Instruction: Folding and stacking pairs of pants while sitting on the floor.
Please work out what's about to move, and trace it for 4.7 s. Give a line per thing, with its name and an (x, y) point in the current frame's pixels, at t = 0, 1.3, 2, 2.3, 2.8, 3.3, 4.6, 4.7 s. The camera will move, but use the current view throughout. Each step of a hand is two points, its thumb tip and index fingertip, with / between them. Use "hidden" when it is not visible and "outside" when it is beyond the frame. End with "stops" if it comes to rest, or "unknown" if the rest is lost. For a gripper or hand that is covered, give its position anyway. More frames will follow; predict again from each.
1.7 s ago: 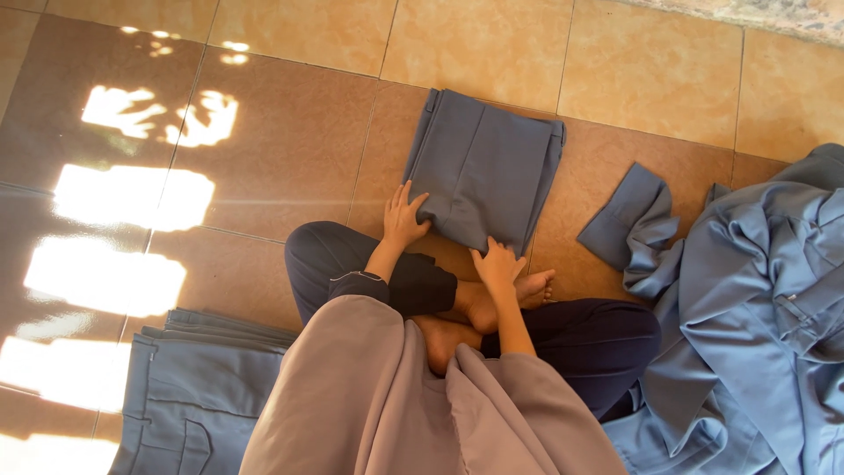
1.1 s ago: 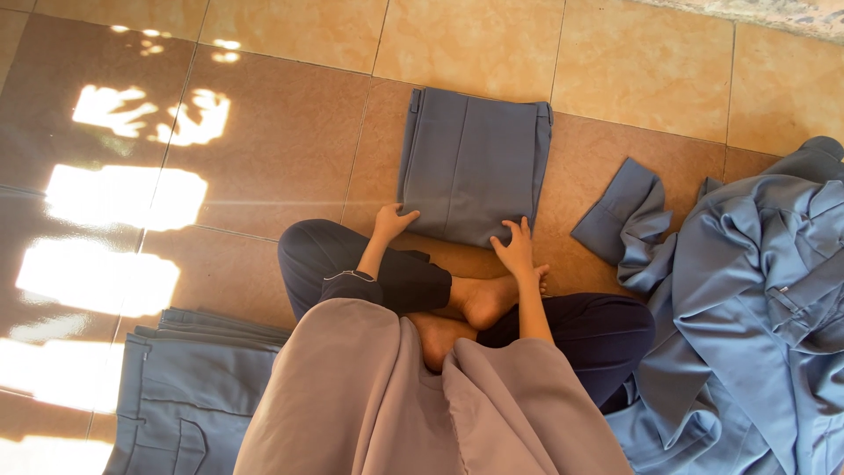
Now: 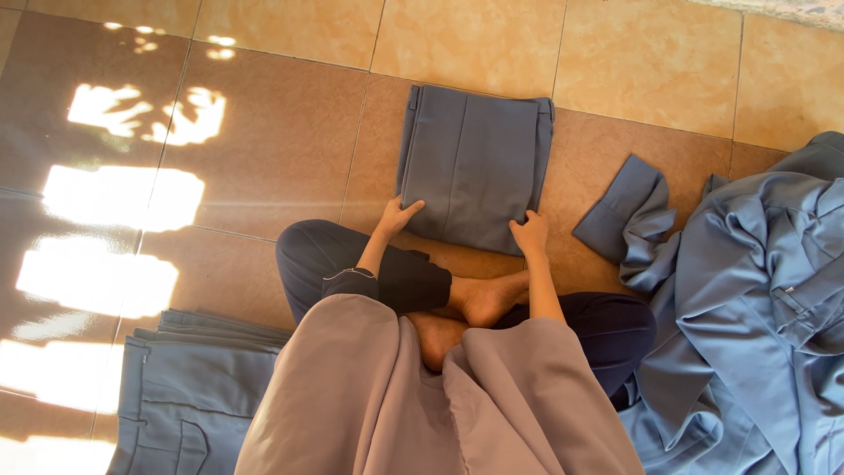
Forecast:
folded blue-gray pants: (473, 169) (474, 170) (480, 168) (529, 134) (491, 164) (490, 157) (483, 169) (483, 169)
left hand: (429, 201)/(422, 207) (418, 208)/(403, 210) (463, 250)/(464, 202) (527, 235)/(529, 220) (494, 230)/(499, 233) (439, 189)/(426, 180) (435, 207)/(413, 192) (440, 214)/(417, 196)
right hand: (510, 222)/(526, 212) (497, 229)/(521, 225) (521, 207)/(537, 189) (496, 172)/(508, 153) (418, 227)/(428, 213) (531, 215)/(554, 204) (509, 223)/(537, 224) (507, 219)/(529, 219)

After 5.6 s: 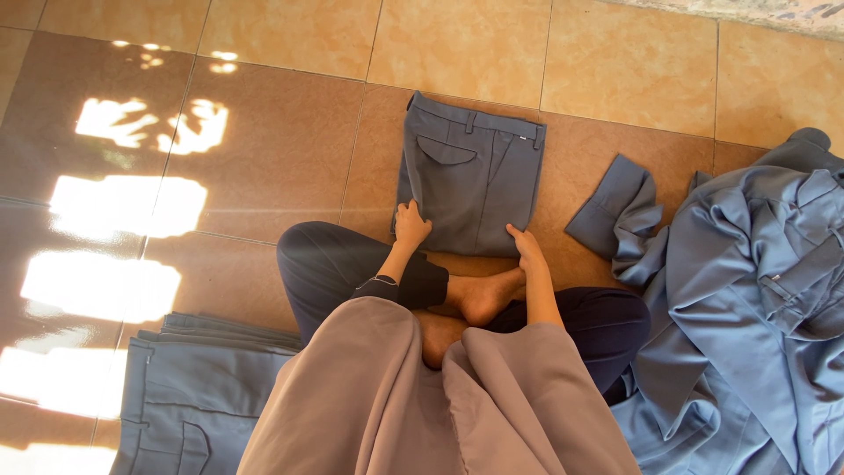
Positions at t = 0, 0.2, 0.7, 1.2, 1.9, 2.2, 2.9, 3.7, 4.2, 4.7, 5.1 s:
folded blue-gray pants: (471, 177) (471, 176) (471, 177) (470, 176) (468, 178) (467, 178) (472, 179) (469, 203) (405, 222) (277, 274) (157, 390)
left hand: (427, 223)/(415, 203) (427, 215)/(433, 211) (423, 209)/(411, 192) (424, 209)/(407, 202) (426, 214)/(403, 208) (421, 219)/(405, 213) (422, 190)/(406, 188) (407, 170)/(410, 185) (303, 205)/(315, 226) (149, 321)/(171, 334) outside
right hand: (503, 217)/(519, 223) (504, 219)/(518, 222) (503, 219)/(517, 224) (503, 218)/(516, 222) (503, 217)/(517, 223) (501, 218)/(516, 225) (502, 205)/(528, 201) (532, 197)/(539, 201) (492, 196)/(501, 191) (356, 203)/(354, 190) (209, 285)/(205, 276)

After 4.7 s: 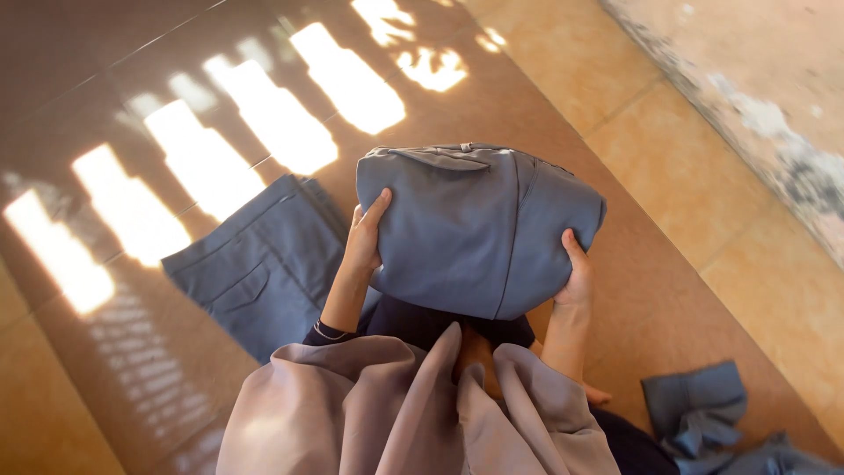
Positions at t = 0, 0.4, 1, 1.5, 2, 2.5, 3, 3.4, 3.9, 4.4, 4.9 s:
folded blue-gray pants: (477, 227) (349, 233) (235, 268) (261, 276) (274, 273) (262, 273) stops
left hand: (387, 185)/(378, 203) (227, 235)/(237, 251) (137, 315)/(154, 318) (236, 327)/(224, 327) (247, 327)/(229, 331) (272, 288)/(236, 276) (274, 288)/(237, 277) (278, 275)/(241, 262) (335, 216)/(303, 188) (448, 203)/(434, 164) (566, 242)/(574, 200)
right hand: (573, 228)/(565, 214) (440, 196)/(430, 184) (300, 235)/(309, 236) (337, 265)/(344, 265) (344, 282)/(355, 272) (278, 290)/(272, 256) (278, 290)/(274, 256) (282, 275)/(278, 243) (339, 218)/(345, 182) (469, 202)/(492, 173) (595, 262)/(629, 246)

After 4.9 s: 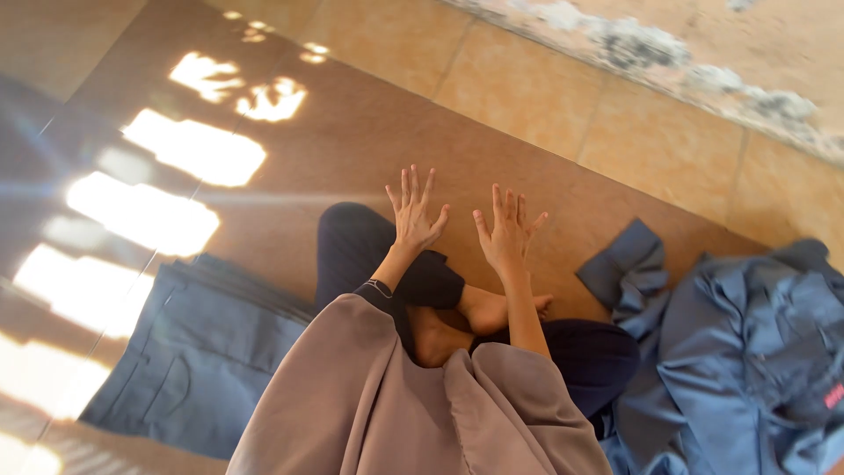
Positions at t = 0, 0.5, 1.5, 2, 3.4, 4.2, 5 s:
blue-gray pants with red label: (752, 363) (752, 363) (752, 363) (752, 363) (727, 412) (699, 456) (717, 451)
left hand: (448, 207)/(434, 169) (565, 239)/(568, 200) (696, 407)/(720, 376) (683, 424)/(697, 393) (633, 388)/(636, 391) (656, 386)/(662, 387) (696, 453)/(723, 372)
right hand: (476, 212)/(496, 184) (599, 264)/(632, 248) (695, 422)/(734, 440) (667, 431)/(705, 452) (660, 406)/(687, 403) (674, 468)/(668, 471) (681, 429)/(699, 435)

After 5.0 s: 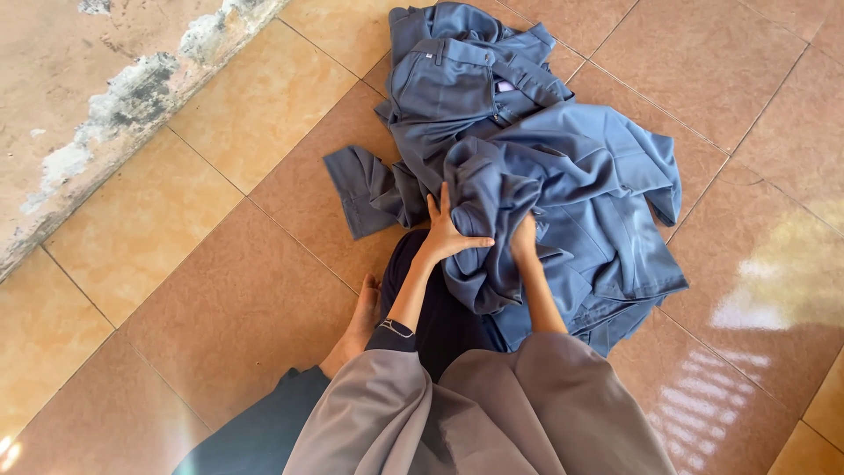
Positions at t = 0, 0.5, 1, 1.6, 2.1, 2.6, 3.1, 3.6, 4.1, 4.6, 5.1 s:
blue-gray pants with red label: (514, 205) (493, 210) (489, 205) (377, 200) (245, 291) (272, 295) (270, 295) (293, 278) (277, 290) (277, 292) (290, 275)
left hand: (496, 245)/(443, 180) (446, 223)/(415, 187) (443, 223)/(417, 192) (341, 236)/(313, 224) (229, 339)/(173, 357) (245, 358)/(207, 382) (263, 351)/(252, 357) (207, 394)/(184, 427) (291, 325)/(280, 314) (261, 320)/(251, 314) (300, 330)/(297, 330)
right hand: (490, 227)/(498, 214) (542, 205)/(560, 176) (527, 209)/(520, 199) (415, 203)/(419, 171) (270, 291)/(261, 278) (335, 318)/(304, 292) (305, 314)/(298, 307) (356, 252)/(351, 257) (332, 264)/(332, 266) (334, 245)/(348, 231) (332, 229)/(328, 199)

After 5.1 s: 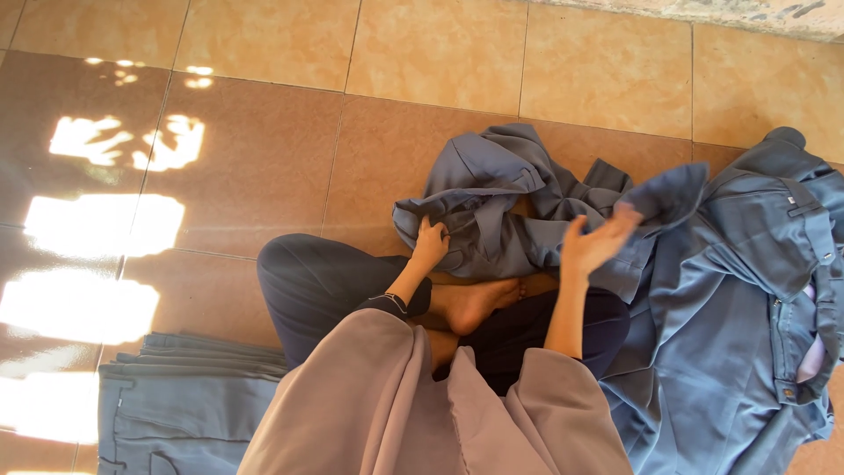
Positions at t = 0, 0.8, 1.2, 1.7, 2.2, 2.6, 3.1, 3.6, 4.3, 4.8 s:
blue-gray pants with red label: (508, 205) (496, 205) (493, 213) (486, 209) (485, 189) (481, 196) (485, 206) (487, 213) (494, 217) (478, 202)
left hand: (447, 236)/(445, 234) (390, 214)/(390, 197) (464, 227)/(427, 202) (433, 240)/(426, 238) (391, 196)/(359, 186) (403, 209)/(370, 207) (396, 203)/(376, 201) (384, 198)/(369, 167) (427, 210)/(419, 200) (360, 181)/(340, 180)
right hand: (582, 218)/(624, 203) (465, 247)/(481, 201) (435, 261)/(429, 257) (501, 200)/(500, 176) (619, 175)/(577, 153) (540, 161)/(546, 159) (456, 161)/(470, 158) (448, 182)/(443, 164) (423, 224)/(427, 210) (509, 197)/(509, 203)

